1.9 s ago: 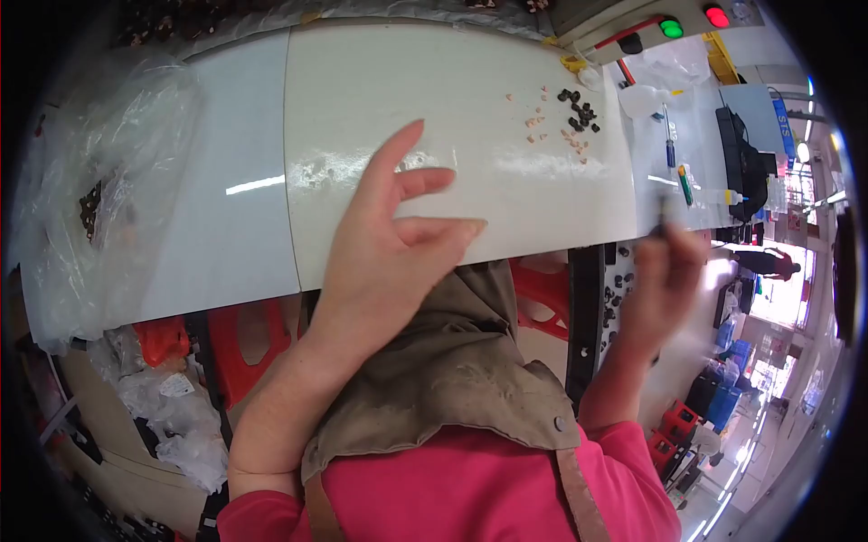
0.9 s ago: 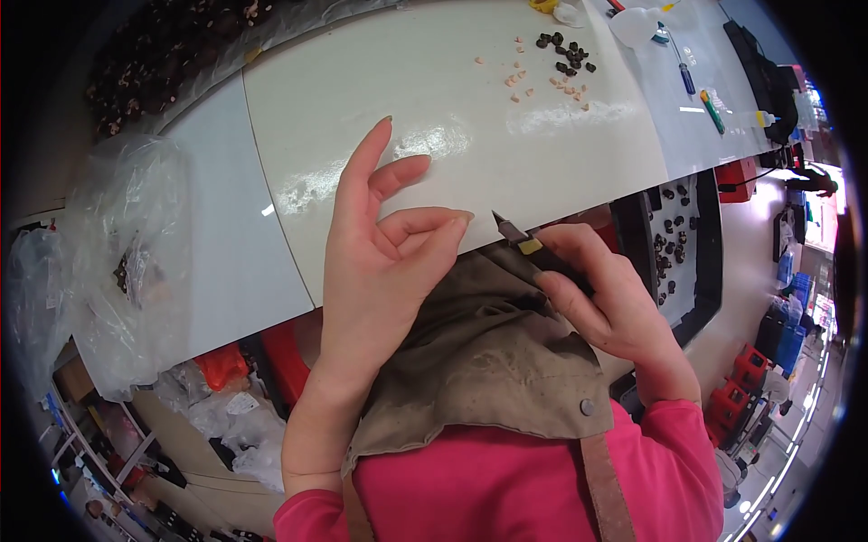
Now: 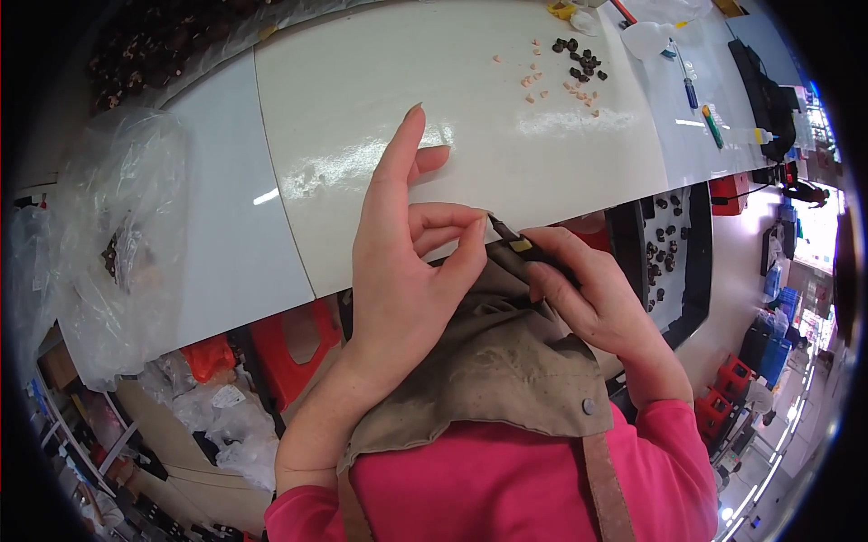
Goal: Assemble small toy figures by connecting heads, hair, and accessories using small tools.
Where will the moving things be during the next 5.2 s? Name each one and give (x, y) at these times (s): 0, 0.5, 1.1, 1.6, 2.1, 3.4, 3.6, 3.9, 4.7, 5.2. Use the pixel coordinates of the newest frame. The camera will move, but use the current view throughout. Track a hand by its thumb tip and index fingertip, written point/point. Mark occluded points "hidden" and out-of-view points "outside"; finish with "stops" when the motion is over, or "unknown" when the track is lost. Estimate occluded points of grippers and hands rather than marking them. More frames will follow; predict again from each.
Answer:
black utility knife: (534, 255) (543, 249) (611, 245) (603, 242) (751, 207) (623, 266) (623, 264) (623, 261) (634, 247) (672, 215)
left hand: (475, 227)/(413, 120) (487, 221)/(427, 122) (583, 213)/(519, 107) (567, 217)/(508, 117) (555, 219)/(494, 123) (615, 238)/(559, 97) unknown
right hand: (538, 271)/(521, 236) (551, 266)/(535, 228) (610, 269)/(601, 227) (610, 258)/(597, 220) (723, 228)/(726, 179) (622, 287)/(608, 238) unknown

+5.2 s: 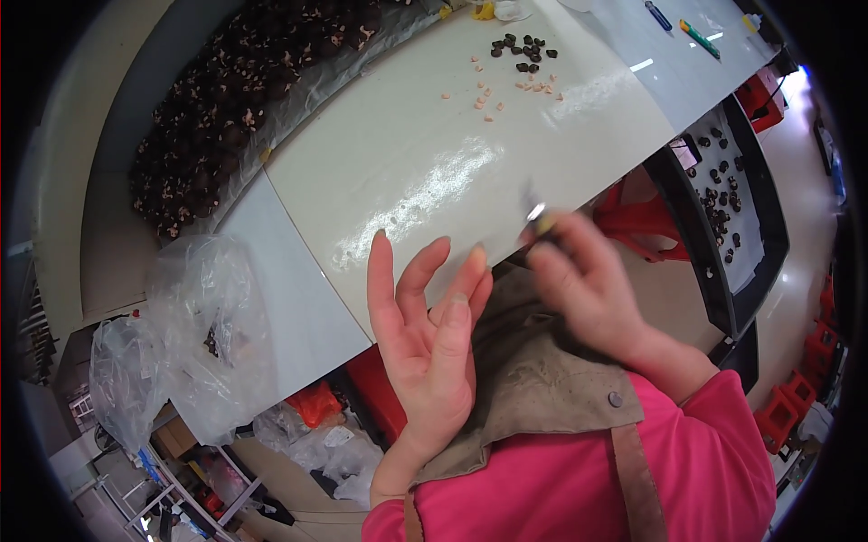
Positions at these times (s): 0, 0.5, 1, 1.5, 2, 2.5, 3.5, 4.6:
black utility knife: (547, 230) (533, 284) (524, 286) (533, 273) (525, 244) (516, 211) hidden (412, 306)
right hand: (536, 268)/(520, 238) (523, 300)/(513, 276) (514, 305)/(503, 281) (517, 288)/(512, 264) (558, 200)/(543, 190) (492, 192)/(473, 192) (469, 254)/(452, 246) (412, 321)/(389, 294)

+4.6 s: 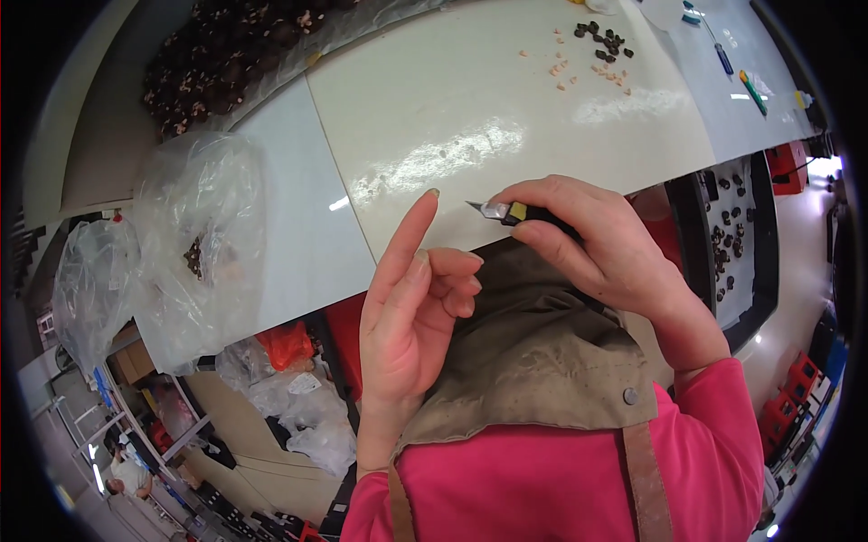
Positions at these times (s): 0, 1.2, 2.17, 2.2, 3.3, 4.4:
black utility knife: (534, 215) (505, 276) (514, 222) (513, 223) (502, 244) (515, 231)
left hand: (414, 260)/(420, 201) (416, 349)/(414, 263) (406, 293)/(416, 214) (405, 294)/(415, 215) (405, 294)/(399, 215) (426, 294)/(423, 225)
right hand: (529, 231)/(511, 198) (497, 281)/(487, 248) (508, 238)/(488, 200) (508, 238)/(488, 200) (490, 261)/(475, 227) (507, 245)/(491, 205)

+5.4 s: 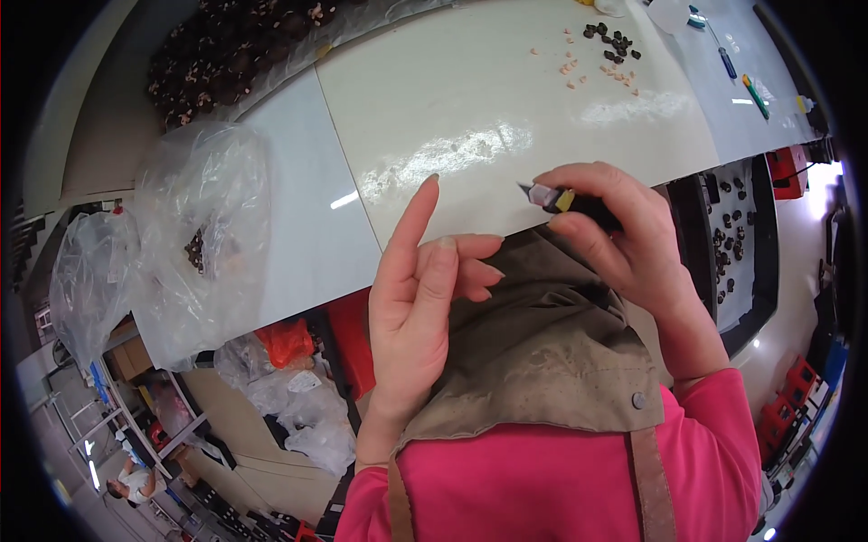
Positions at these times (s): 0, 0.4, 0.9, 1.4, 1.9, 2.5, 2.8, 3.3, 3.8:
black utility knife: (579, 205) (580, 225) (577, 229) (585, 230) (573, 248) (510, 294) (491, 278) (475, 257) (471, 247)
left hand: (441, 250)/(429, 191) (455, 237)/(436, 186) (474, 236)/(440, 178) (489, 250)/(447, 186) (444, 242)/(442, 173) (438, 273)/(417, 202) (430, 252)/(401, 182) (418, 235)/(395, 172) (415, 218)/(396, 168)
right hand: (560, 216)/(555, 180) (567, 245)/(558, 207) (569, 249)/(562, 210) (582, 241)/(579, 201) (565, 267)/(543, 235) (475, 341)/(496, 303) (453, 324)/(483, 287) (447, 300)/(484, 261) (454, 275)/(493, 235)

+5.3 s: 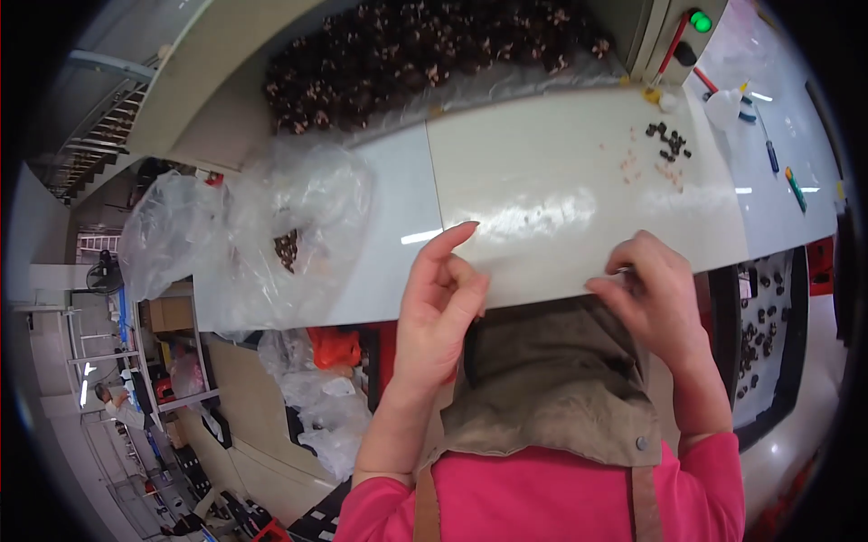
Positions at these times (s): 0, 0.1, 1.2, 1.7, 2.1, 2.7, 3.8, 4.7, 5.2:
brown-haired toy figure: hidden hidden (530, 203) (547, 244) (551, 247) (556, 249) (561, 252) (568, 251) (569, 251)
left hand: (483, 279)/(471, 228) (470, 255)/(461, 204) (521, 204)/(525, 170) (530, 249)/(535, 210) (533, 250)/(536, 211) (534, 251)/(545, 214) (542, 246)/(560, 220) (552, 255)/(565, 220) (553, 254)/(564, 225)
right hand: (599, 280)/(623, 270) (659, 252)/(667, 246) (716, 180)/(716, 151) (551, 273)/(572, 234) (550, 281)/(574, 236) (553, 280)/(572, 243) (558, 288)/(580, 246) (563, 293)/(587, 239) (563, 294)/(588, 239)

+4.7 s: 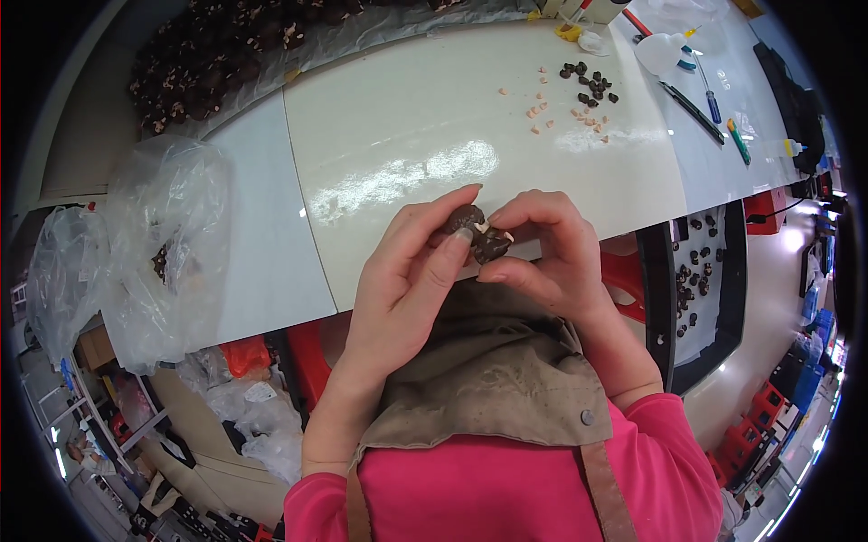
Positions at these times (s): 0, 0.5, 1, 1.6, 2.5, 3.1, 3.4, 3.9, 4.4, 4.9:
brown-haired toy figure: (479, 233) (480, 232) (393, 64) hidden hidden hidden hidden hidden hidden hidden
left hand: (459, 241)/(471, 193) (460, 240)/(471, 200) (384, 70)/(382, 36) outside outside outside outside outside outside outside
right hand: (478, 284)/(502, 215) (477, 284)/(504, 216) (505, 259)/(518, 204) (498, 244)/(505, 230) (593, 129)/(597, 110) outside/(636, 1) outside outside stops

